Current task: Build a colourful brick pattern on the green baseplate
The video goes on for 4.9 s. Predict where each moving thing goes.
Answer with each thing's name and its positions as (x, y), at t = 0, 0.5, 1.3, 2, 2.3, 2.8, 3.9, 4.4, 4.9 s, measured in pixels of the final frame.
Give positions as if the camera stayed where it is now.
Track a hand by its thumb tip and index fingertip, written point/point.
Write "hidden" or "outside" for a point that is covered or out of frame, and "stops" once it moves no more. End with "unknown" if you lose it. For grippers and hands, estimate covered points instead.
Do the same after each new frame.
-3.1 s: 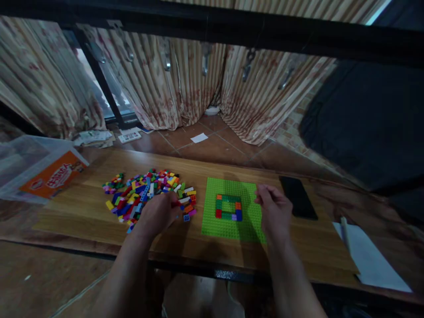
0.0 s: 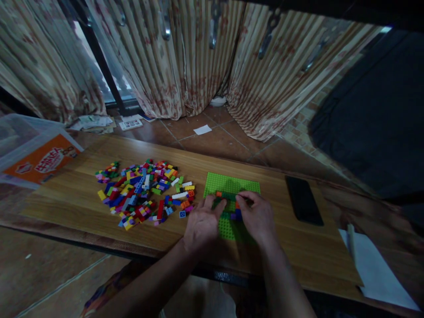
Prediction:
lime green brick: hidden hidden hidden hidden hidden hidden (202, 184) (222, 194) (223, 198)
left hand: (216, 214)/(224, 201) (217, 212)/(223, 203) (215, 213)/(223, 199) (167, 181)/(170, 184) (171, 187)/(173, 183) (178, 186)/(180, 180) (202, 184)/(204, 180) (227, 199)/(224, 190) (193, 188)/(194, 182)
right hand: (239, 196)/(236, 197) (239, 197)/(235, 198) (238, 196)/(234, 198) (235, 197)/(233, 198) (235, 196)/(233, 198) (234, 197)/(232, 198) (240, 193)/(236, 193) (225, 199)/(223, 194) (222, 203)/(220, 196)

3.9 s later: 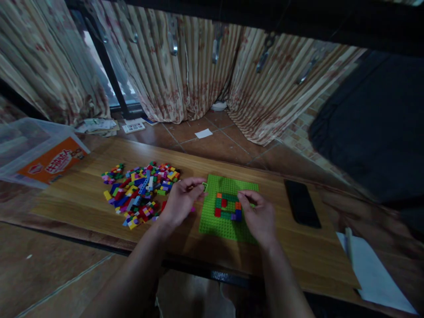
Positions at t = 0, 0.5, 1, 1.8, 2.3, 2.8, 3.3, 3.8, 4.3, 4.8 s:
lime green brick: (204, 185) (223, 195) (224, 200) (194, 211) (193, 209) (193, 209) (193, 209) (193, 209) (193, 209) hidden
small lime green square brick: hidden hidden hidden hidden (187, 188) (204, 201) (207, 206) (205, 207) (173, 192) hidden
small yellow brick: hidden hidden hidden hidden (193, 187) (209, 199) (210, 213) (209, 209) (205, 206) (195, 203)
left hand: (204, 185)/(206, 182) (228, 200)/(225, 192) (195, 189)/(196, 183) (178, 194)/(185, 185) (190, 195)/(193, 185) (207, 208)/(207, 203) (209, 213)/(209, 208) (208, 216)/(210, 210) (172, 200)/(179, 195) (170, 192)/(170, 184)
right hand: (240, 194)/(237, 195) (226, 200)/(224, 195) (223, 204)/(221, 198) (199, 214)/(190, 211) (202, 209)/(197, 203) (210, 203)/(205, 197) (208, 201)/(207, 203) (209, 206)/(210, 202) (206, 205)/(207, 199) (202, 205)/(200, 198)

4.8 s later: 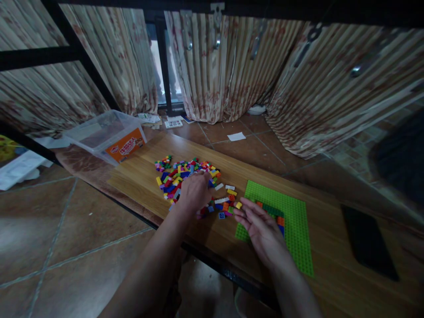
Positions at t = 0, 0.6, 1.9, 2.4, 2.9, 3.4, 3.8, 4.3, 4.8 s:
left hand: (211, 188)/(211, 181) (212, 186)/(215, 178) (250, 199)/(246, 199) (248, 198)/(245, 200) (245, 199)/(244, 199) (247, 205)/(243, 207) (246, 204)/(243, 204) (246, 206)/(242, 207) (208, 191)/(211, 189)
right hand: (248, 209)/(244, 201) (232, 202)/(228, 188) (241, 205)/(242, 207) (246, 202)/(244, 205) (250, 202)/(245, 201) (246, 203)/(244, 206) (250, 202)/(245, 204) (243, 206)/(243, 209) (241, 204)/(241, 207)

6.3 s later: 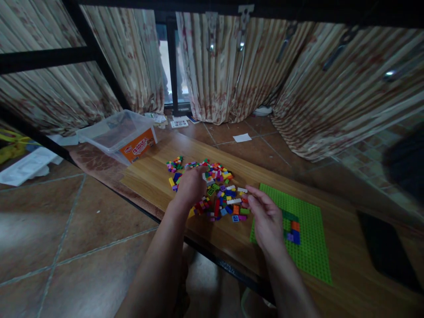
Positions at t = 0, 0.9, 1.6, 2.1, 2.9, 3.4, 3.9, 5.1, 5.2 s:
small white brick: (204, 176) (244, 198) (229, 189) hidden hidden hidden hidden hidden hidden
small light blue brick: hidden hidden hidden hidden (210, 173) (237, 193) (240, 193) (218, 183) (215, 181)
left hand: (202, 181)/(208, 169) (248, 203)/(249, 194) (229, 194)/(232, 193) (201, 182)/(205, 174) (211, 180)/(214, 171) (241, 200)/(248, 190) (243, 201)/(251, 195) (218, 188)/(228, 186) (215, 187)/(224, 183)
right hand: (249, 196)/(248, 188) (247, 199)/(246, 200) (239, 202)/(238, 201) (241, 203)/(237, 200) (242, 202)/(238, 201) (245, 201)/(242, 207) (246, 201)/(243, 209) (245, 200)/(244, 202) (244, 200)/(243, 199)

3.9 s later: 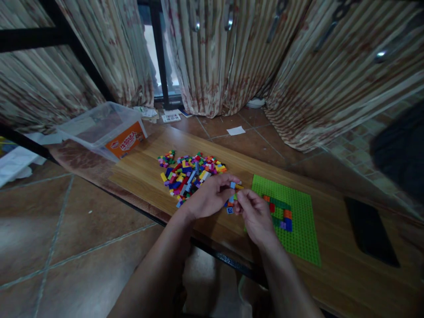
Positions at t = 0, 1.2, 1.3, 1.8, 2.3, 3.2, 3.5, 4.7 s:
small light blue brick: (233, 185) (211, 177) (208, 174) hidden hidden hidden hidden hidden
black square brick: hidden hidden hidden hidden hidden (235, 194) (230, 194) (250, 204)
left hand: (237, 193)/(244, 186) (211, 182)/(221, 178) (208, 181)/(217, 176) (202, 176)/(205, 167) (209, 178)/(210, 168) (243, 192)/(241, 193) (238, 186)/(237, 188) (210, 180)/(213, 179)
right hand: (239, 193)/(237, 200) (239, 192)/(238, 194) (237, 192)/(237, 191) (226, 199)/(227, 183) (229, 197)/(229, 184) (236, 194)/(235, 188) (238, 196)/(239, 186) (246, 191)/(244, 185)

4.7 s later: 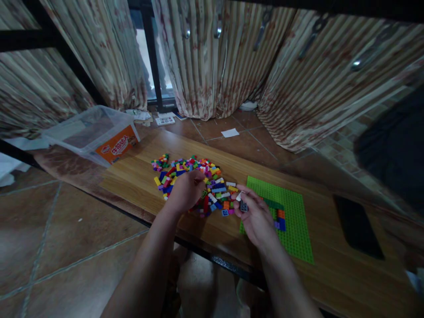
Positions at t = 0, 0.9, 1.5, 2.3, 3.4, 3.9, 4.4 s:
black square brick: (244, 206) (222, 214) (226, 209) (233, 201) stops
left hand: (205, 183)/(208, 182) (173, 164)/(176, 161) (178, 165)/(181, 164) (221, 184)/(218, 191) (215, 185)/(217, 193) (220, 181)/(218, 193) (225, 179)/(219, 192)
right hand: (240, 193)/(238, 187) (207, 210)/(205, 200) (190, 207)/(187, 207) (221, 191)/(220, 189) (224, 192)/(220, 190) (226, 191)/(222, 189) (218, 194)/(224, 181)

